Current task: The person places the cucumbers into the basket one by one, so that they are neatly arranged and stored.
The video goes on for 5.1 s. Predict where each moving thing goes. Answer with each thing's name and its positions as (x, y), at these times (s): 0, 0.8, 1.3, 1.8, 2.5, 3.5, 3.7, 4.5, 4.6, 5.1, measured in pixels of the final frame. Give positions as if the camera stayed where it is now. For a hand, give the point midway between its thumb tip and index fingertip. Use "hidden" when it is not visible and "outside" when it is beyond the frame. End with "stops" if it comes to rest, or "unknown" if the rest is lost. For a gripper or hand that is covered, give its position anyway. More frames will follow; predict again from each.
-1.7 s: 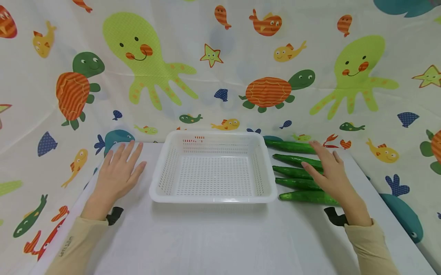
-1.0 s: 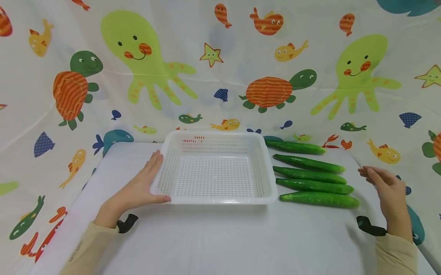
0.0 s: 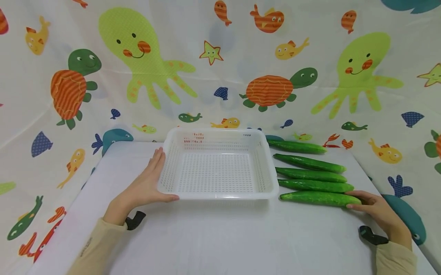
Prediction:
green cucumber: (321, 199) (325, 198) (326, 195) (326, 175) (301, 122) (218, 126) (215, 134) (215, 151) stops
left hand: (166, 174) (161, 169) stops
right hand: (344, 200) (347, 200) (352, 196) (355, 176) (330, 127) (238, 123) (233, 130) (232, 150) (232, 150) (238, 131)

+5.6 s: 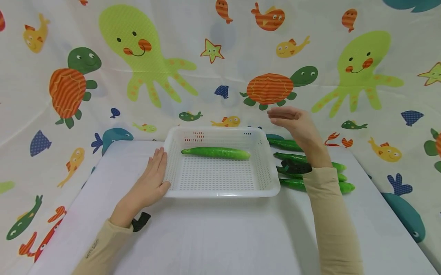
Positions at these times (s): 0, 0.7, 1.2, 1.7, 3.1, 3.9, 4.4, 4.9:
green cucumber: (300, 185) (300, 185) (300, 185) (314, 184) (323, 175) (291, 134) (242, 124) (215, 144)
right hand: (268, 115) (350, 145) (341, 173) (330, 186) (348, 177) (319, 141) (263, 123) (230, 138)

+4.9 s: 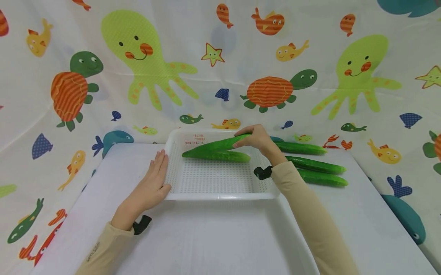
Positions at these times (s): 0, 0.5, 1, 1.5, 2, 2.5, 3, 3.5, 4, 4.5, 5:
green cucumber: (218, 146) (216, 161) (222, 161) stops
green cucumber: (314, 177) (314, 177) (314, 177) (314, 177) (314, 177) (314, 177) (313, 175) (315, 176) (316, 172) (323, 154) (309, 122)
right hand: (231, 141) (229, 152) (233, 147) (265, 135) (323, 149) (331, 172) (327, 181) (328, 180) (333, 176) (344, 162) (334, 131)

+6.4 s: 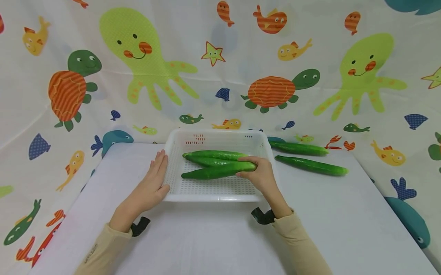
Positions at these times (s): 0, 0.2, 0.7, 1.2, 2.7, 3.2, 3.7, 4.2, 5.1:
green cucumber: (219, 171) (218, 172) (218, 177) (218, 186) stops
green cucumber: (311, 165) (311, 165) (311, 165) (311, 165) (311, 165) (309, 165) (309, 168) (313, 166) (321, 154)
right hand: (234, 168) (235, 169) (238, 167) (250, 158) (332, 159) (326, 172) (324, 176) (329, 173) (348, 159)

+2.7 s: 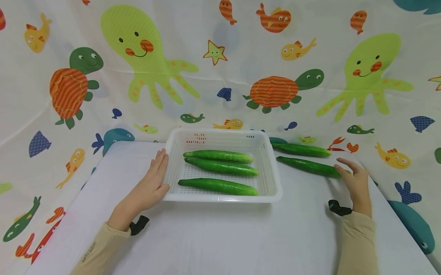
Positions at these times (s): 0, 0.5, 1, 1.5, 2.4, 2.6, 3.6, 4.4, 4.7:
green cucumber: (313, 167) (311, 167) (311, 169) (315, 168) (323, 156) (324, 150) (236, 141) (221, 166) (221, 170)
right hand: (335, 161) (328, 174) (326, 178) (331, 175) (351, 161) (351, 155) (265, 144) (234, 163) (239, 164)

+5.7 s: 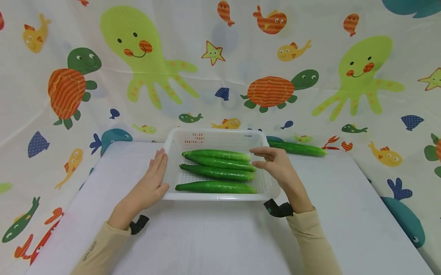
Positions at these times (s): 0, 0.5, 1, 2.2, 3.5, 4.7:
green cucumber: (296, 148) (296, 148) (296, 148) (294, 161) (301, 160) (294, 124)
right hand: (249, 157) (283, 131) (312, 137) (308, 169) (315, 166) (320, 134)

